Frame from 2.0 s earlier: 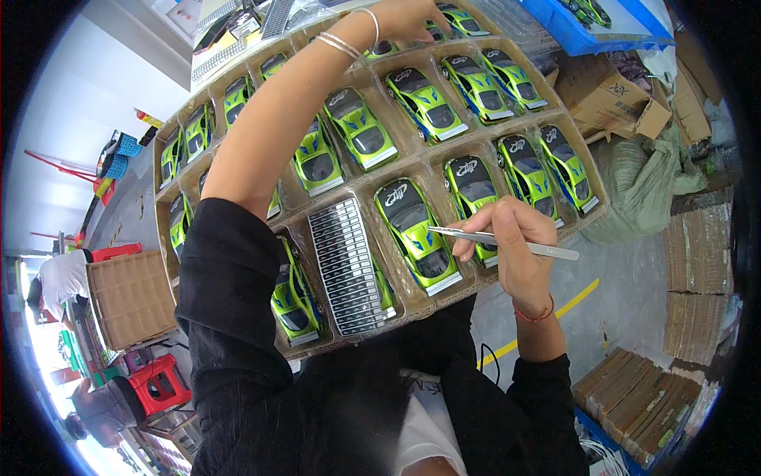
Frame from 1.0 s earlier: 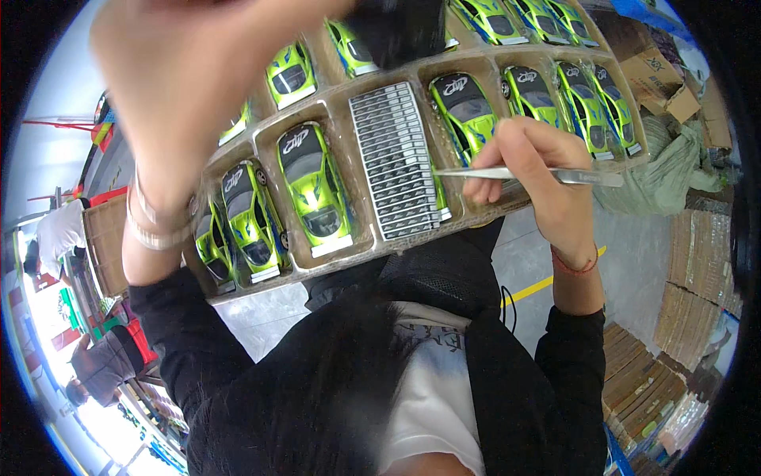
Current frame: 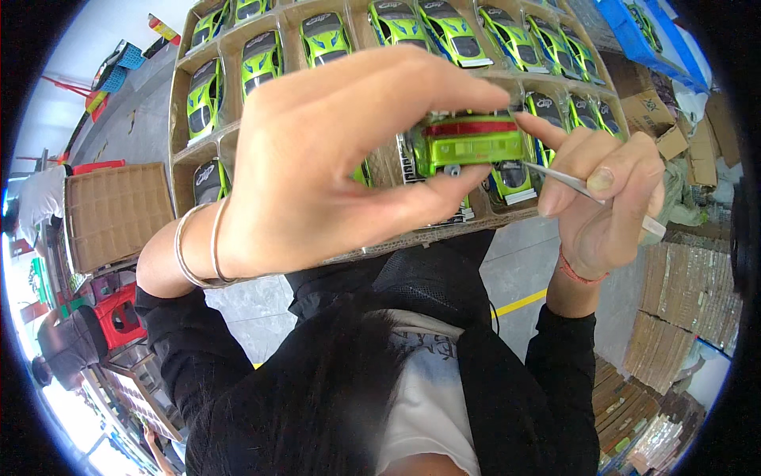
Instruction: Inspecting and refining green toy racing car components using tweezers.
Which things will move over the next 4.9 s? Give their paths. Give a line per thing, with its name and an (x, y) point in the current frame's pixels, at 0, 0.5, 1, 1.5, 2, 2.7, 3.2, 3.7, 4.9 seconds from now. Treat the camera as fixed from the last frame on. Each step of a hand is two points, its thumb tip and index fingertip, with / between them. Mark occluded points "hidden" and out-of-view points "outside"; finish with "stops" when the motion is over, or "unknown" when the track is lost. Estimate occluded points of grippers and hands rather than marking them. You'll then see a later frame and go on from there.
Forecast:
metal tweezers: (592, 194) (585, 187) (582, 186) (575, 189) (634, 146) (643, 145) (646, 151) (602, 164) (603, 211)
green toy racing car: (468, 140) (465, 147) (462, 148) (485, 140) outside outside stops
green toy racing car: hidden hidden hidden hidden hidden (586, 1) outside (512, 14) (493, 158)
left hand: (438, 164)/(478, 83) (444, 175)/(484, 103) (441, 177)/(481, 100) (421, 179)/(443, 148) unknown
right hand: (660, 169)/(603, 187) (655, 161)/(588, 171) (648, 158)/(577, 173) (636, 158)/(571, 173) (645, 117)/(609, 127) (641, 118)/(619, 129) (644, 124)/(622, 136) (595, 132)/(572, 152) (666, 182)/(612, 202)

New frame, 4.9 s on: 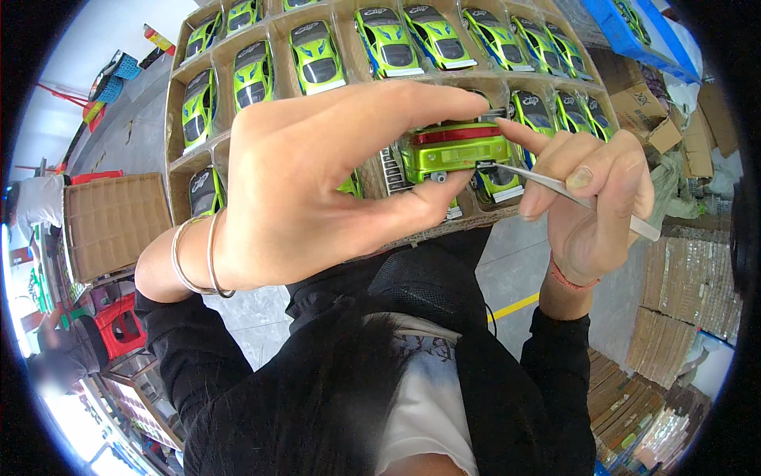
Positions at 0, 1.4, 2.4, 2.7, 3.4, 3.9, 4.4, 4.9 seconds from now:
metal tweezers: (577, 195) (555, 195) (621, 162) (625, 162) (574, 185) (523, 188) (540, 197) (516, 192)
green toy racing car: (457, 149) (452, 150) (575, 5) outside stops
green toy racing car: (568, 52) (568, 52) (568, 52) (591, 70) (557, 43) (459, 109) (457, 124) (462, 122)
left hand: (430, 175)/(464, 101) (419, 184)/(431, 136) (591, 7)/outside (609, 77)/(620, 77) (627, 21)/outside (452, 127)/(470, 53) (431, 187)/(447, 99) (428, 195)/(436, 113)
right hand: (642, 159)/(585, 185) (616, 163)/(556, 182) (617, 132)/(598, 139) (624, 136)/(601, 145) (564, 152)/(542, 172) (495, 150)/(476, 181) (541, 151)/(505, 183) (492, 152)/(473, 183)

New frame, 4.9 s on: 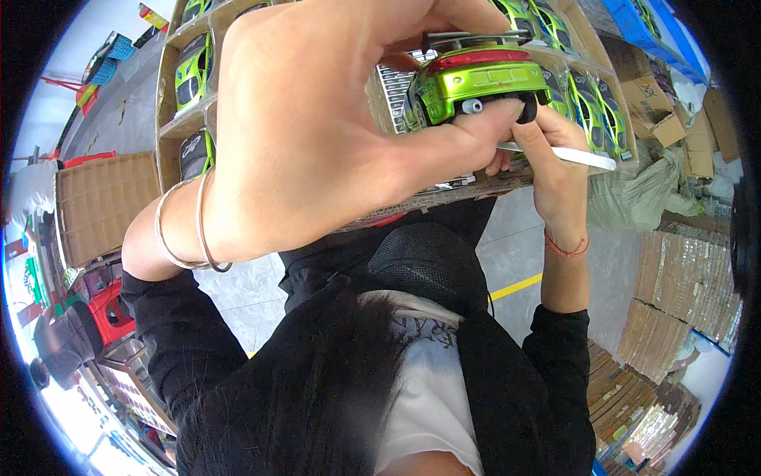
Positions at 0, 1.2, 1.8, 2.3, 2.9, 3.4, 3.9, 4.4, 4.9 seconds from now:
metal tweezers: (545, 151) (630, 195) (648, 149) (635, 146) (634, 149) (624, 154) (577, 153) (545, 155) (632, 179)
green toy racing car: (478, 83) (484, 144) (609, 24) (591, 47) (581, 40) stops
green toy racing car: (551, 27) (551, 27) hidden hidden (555, 38) (587, 39) (427, 40) (452, 76) (476, 142)
left hand: (463, 134)/(479, 37) (464, 175)/(503, 80) unknown
right hand: (520, 106)/(496, 141) (694, 155)/(630, 172) (659, 115)/(626, 125) (634, 117)/(614, 126) (634, 117)/(611, 124) (627, 126)/(604, 134) (557, 110)/(534, 141) (516, 112)/(498, 146) (698, 149)/(646, 170)

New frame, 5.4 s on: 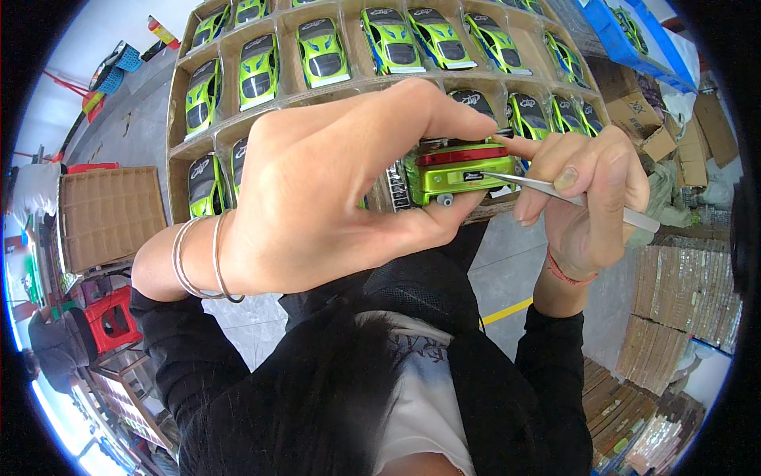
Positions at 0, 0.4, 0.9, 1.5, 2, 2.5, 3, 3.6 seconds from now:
metal tweezers: (571, 196) (576, 193) (635, 187) (612, 176) (549, 193) (518, 197) (518, 204) (571, 244)
green toy racing car: (461, 168) (488, 162) (622, 64) (539, 53) stops
green toy racing car: (495, 43) (495, 43) (503, 49) (513, 56) (496, 29) (431, 108) (437, 119) (465, 187)
left hand: (437, 198)/(467, 121) (446, 195)/(463, 163) (637, 80)/(643, 61) (532, 64)/(550, 54) (543, 11)/(546, 1) (457, 157)/(485, 98) (441, 174)/(465, 102) (432, 231)/(473, 160)
right hand: (630, 159)/(572, 182) (628, 148)/(569, 178) (666, 181)/(642, 177) (629, 153)/(603, 159) (542, 153)/(514, 184) (494, 158)/(475, 189) (525, 167)/(496, 192) (628, 204)/(578, 229)

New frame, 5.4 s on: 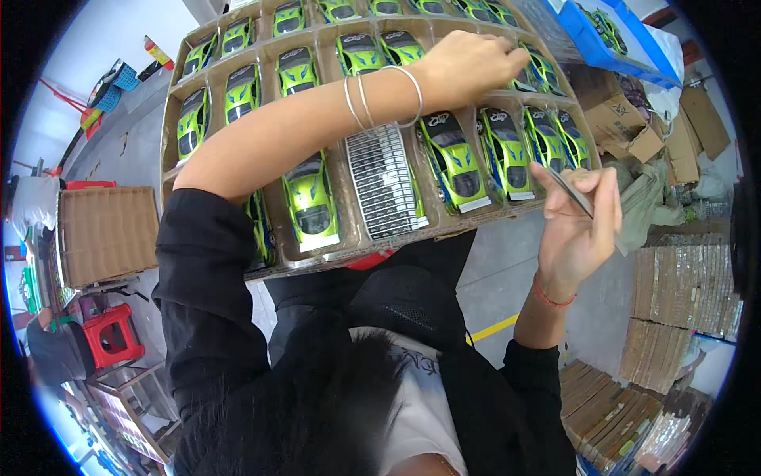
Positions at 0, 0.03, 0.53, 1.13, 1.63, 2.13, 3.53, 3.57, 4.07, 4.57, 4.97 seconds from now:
metal tweezers: (573, 194) (574, 193) (512, 206) (477, 220) (462, 220) (489, 250) (484, 253) (487, 251) (540, 210) (499, 204) (481, 220)
green toy racing car: (490, 65) (493, 67) (457, 69) stops
green toy racing car: (403, 49) (403, 49) (424, 66) (404, 106) (385, 158) (401, 215) (397, 218) (396, 217) (409, 69) (395, 73) (395, 73)
green toy racing car: (359, 55) (359, 55) (359, 55) (359, 55) (359, 55) (359, 55) (359, 55) (359, 55) (359, 55) (376, 78) (360, 55)
left hand: (513, 81)/(534, 55) (510, 81)/(530, 55) (440, 73)/(455, 59) (387, 139)/(415, 75) (368, 191)/(366, 147) (367, 240)/(388, 182) (359, 246)/(365, 229) (358, 246)/(366, 230) (448, 84)/(463, 52) (370, 96)/(389, 84) (367, 64)/(386, 39)
right hand: (621, 179)/(583, 186) (616, 178)/(578, 186) (525, 162)/(495, 194) (459, 184)/(445, 211) (433, 187)/(425, 213) (558, 215)/(505, 241) (538, 205)/(488, 235) (541, 202)/(493, 234) (600, 184)/(548, 198) (519, 162)/(480, 190) (478, 183)/(451, 208)

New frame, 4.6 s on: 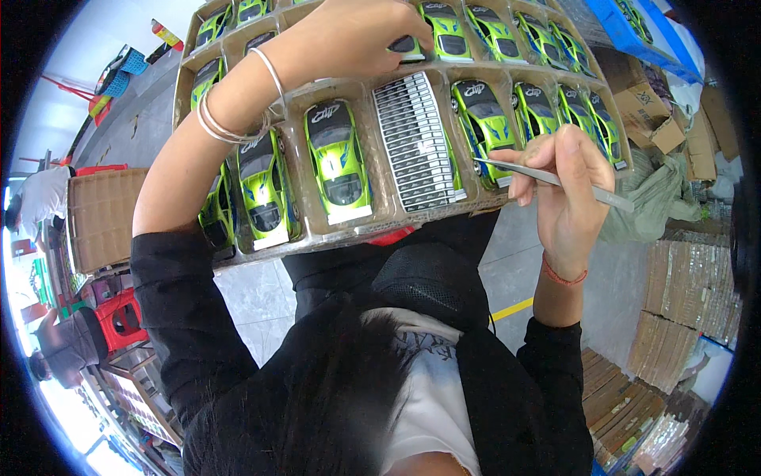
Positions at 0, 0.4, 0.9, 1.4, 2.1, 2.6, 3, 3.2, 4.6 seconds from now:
metal tweezers: (554, 180) (533, 197) (521, 203) (520, 200) (568, 237) (557, 236) (564, 238) (571, 230) (521, 207)
green toy racing car: (404, 45) (383, 26) (444, 156) (417, 161) (424, 215) (415, 213) (454, 204) (443, 199) (369, 58)
left hand: (404, 60)/(424, 49) (401, 26)/(422, 1) (442, 166)/(447, 67) (423, 177)/(437, 90) (416, 228)/(435, 149) (412, 227)/(432, 150) (412, 233)/(418, 198) (409, 233)/(414, 210) (315, 39)/outside
right hand: (576, 136)/(533, 163) (532, 156)/(500, 182) (497, 166)/(484, 194) (502, 164)/(485, 194) (633, 179)/(575, 218) (624, 178)/(559, 215) (626, 172)/(560, 216) (628, 162)/(569, 208) (505, 165)/(489, 196)

